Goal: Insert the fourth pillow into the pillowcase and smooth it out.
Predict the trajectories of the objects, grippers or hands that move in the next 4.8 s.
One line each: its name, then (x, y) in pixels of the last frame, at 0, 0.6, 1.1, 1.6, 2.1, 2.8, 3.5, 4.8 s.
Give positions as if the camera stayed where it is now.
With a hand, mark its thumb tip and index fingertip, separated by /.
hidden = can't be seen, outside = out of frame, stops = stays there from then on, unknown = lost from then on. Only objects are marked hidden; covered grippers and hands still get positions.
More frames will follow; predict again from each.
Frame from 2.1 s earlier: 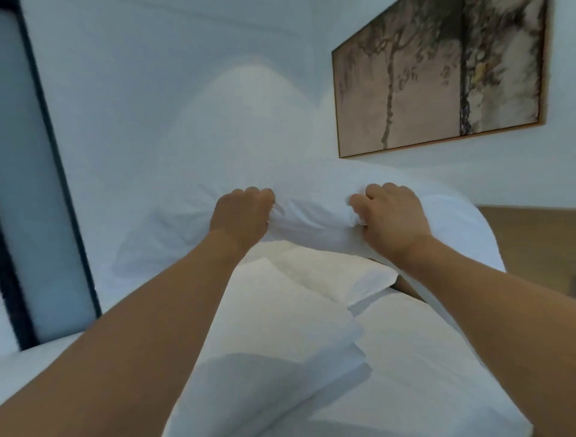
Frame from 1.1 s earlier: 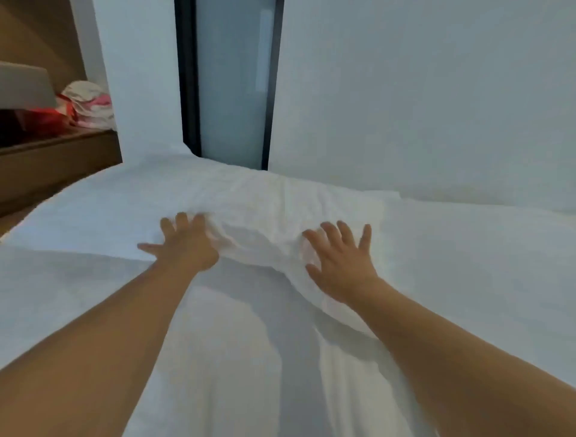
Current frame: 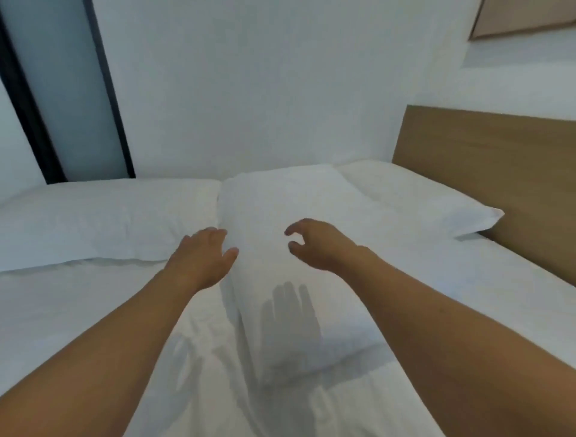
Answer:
white pillow: (419, 198) (419, 198) (419, 198) (417, 208) (420, 210) (417, 212) (415, 213) (450, 148)
left hand: (236, 246)/(225, 229) (428, 223)/(427, 201) (383, 218)/(403, 192) (387, 218)/(389, 211) (393, 222)/(396, 206) (393, 219)/(397, 221) (399, 226)/(398, 199) (446, 109)/(450, 111)
right hand: (289, 241)/(285, 232) (502, 242)/(505, 218) (424, 244)/(428, 214) (421, 236)/(423, 231) (430, 239)/(431, 243) (435, 242)/(436, 231) (441, 252)/(437, 238) (512, 138)/(525, 128)

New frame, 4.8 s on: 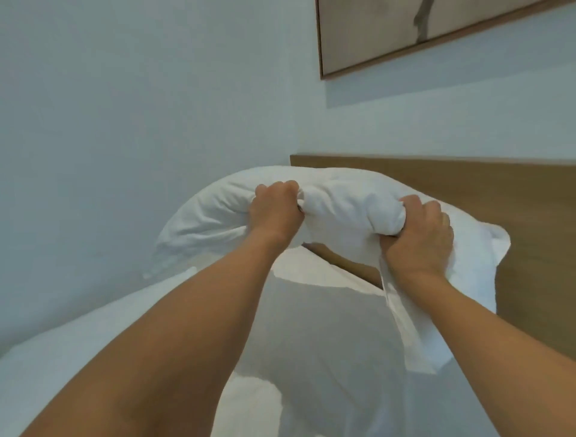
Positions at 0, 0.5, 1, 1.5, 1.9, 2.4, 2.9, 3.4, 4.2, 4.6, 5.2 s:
white pillow: (337, 216) (26, 184) outside outside outside stops
folded white duvet: (99, 347) (99, 347) (99, 347) (99, 347) (99, 347) (99, 347) (99, 347) (99, 347) (99, 347) (99, 347) outside
left hand: (285, 200)/(291, 202) outside outside outside outside outside outside outside outside outside outside
right hand: (392, 228)/(403, 209) (13, 224)/(9, 176) outside outside outside outside outside outside outside outside outside

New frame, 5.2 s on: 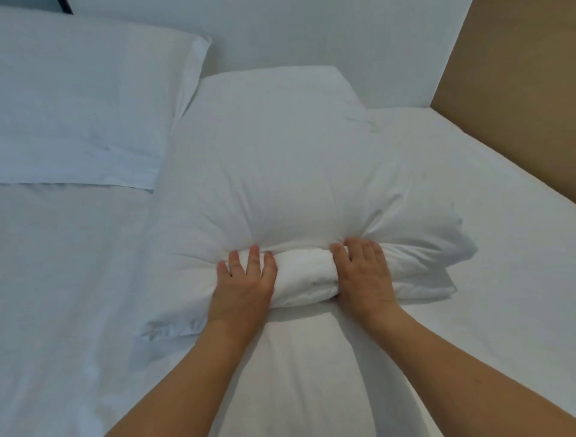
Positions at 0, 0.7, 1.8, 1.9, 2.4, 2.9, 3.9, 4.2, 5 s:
folded white duvet: (288, 198) (360, 179) hidden hidden hidden hidden outside outside (567, 221)
left hand: (253, 290)/(255, 268) (301, 319)/(350, 264) unknown
right hand: (344, 283)/(339, 256) outside/(563, 187) unknown

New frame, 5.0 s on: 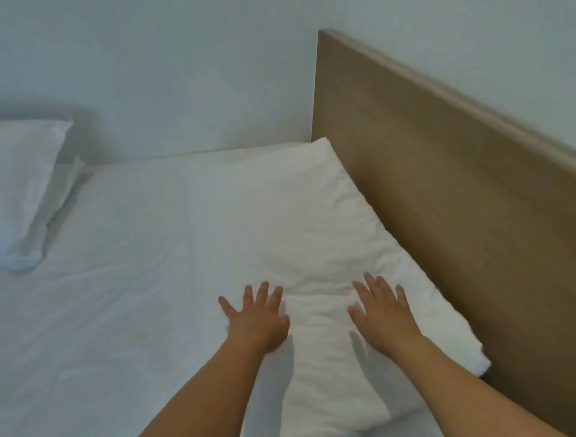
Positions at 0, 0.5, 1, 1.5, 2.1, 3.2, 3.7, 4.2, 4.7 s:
white pillow: (25, 180) (25, 180) (25, 180) (25, 180) (25, 180) (25, 180) outside outside outside

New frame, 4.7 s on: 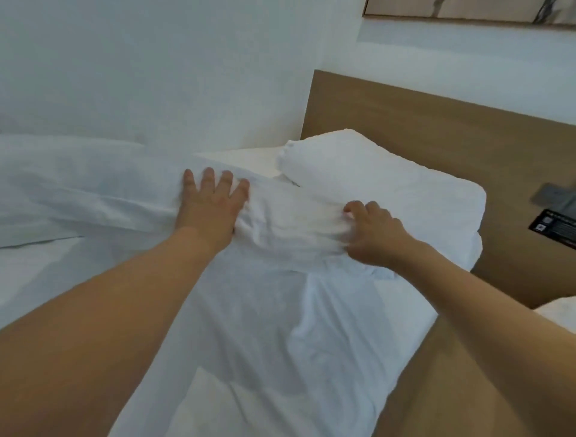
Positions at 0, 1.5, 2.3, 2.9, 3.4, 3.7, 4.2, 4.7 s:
white pillow: (216, 207) outside outside (407, 168) (400, 173) stops
left hand: (235, 219)/(246, 177) outside outside (402, 152)/(397, 144) (405, 154)/(396, 146) (398, 132)/(388, 129) (316, 131)/(307, 121) outside

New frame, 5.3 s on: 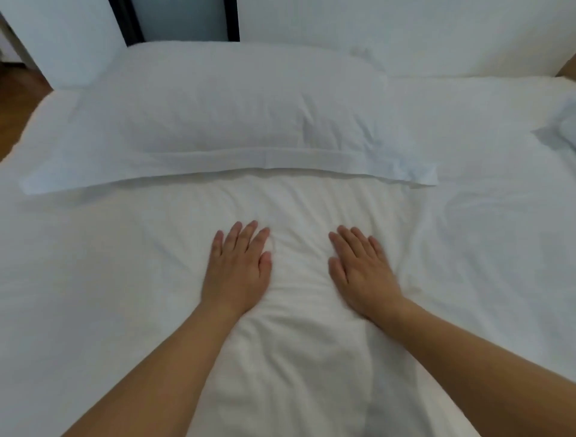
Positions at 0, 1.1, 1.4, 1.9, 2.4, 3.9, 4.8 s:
white pillow: (239, 113) (243, 103) (242, 103) (258, 120) (516, 18) hidden outside
left hand: (268, 255)/(266, 233) (233, 122)/(229, 105) unknown
right hand: (332, 259)/(333, 235) (296, 135)/(299, 123) (299, 135)/(301, 126) (307, 161)/(306, 155) (558, 68)/(516, 69) unknown

